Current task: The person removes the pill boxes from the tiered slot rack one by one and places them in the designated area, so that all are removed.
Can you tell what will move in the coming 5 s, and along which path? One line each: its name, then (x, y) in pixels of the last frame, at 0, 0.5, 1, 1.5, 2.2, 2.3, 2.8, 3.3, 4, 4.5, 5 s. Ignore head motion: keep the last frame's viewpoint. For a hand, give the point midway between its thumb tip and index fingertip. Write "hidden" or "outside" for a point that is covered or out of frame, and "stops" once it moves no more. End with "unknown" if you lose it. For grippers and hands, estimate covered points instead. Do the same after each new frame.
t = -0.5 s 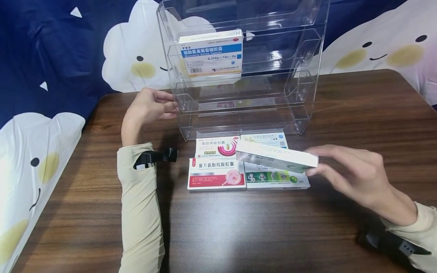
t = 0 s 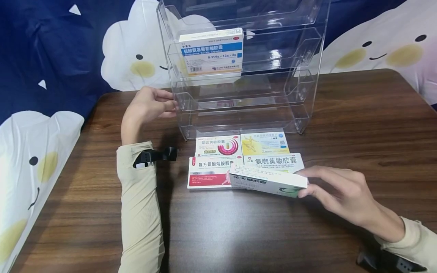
green and white pill box: (268, 182) (268, 191) (280, 213) (278, 209) (280, 206) stops
right hand: (305, 185) (305, 192) (309, 200) (282, 222) (278, 219) (278, 218) (290, 171) (279, 96) (253, 52) (248, 49) (245, 48)

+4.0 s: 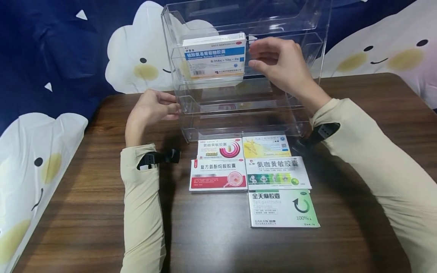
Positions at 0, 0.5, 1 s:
right hand: (255, 56) (250, 53) (247, 52)

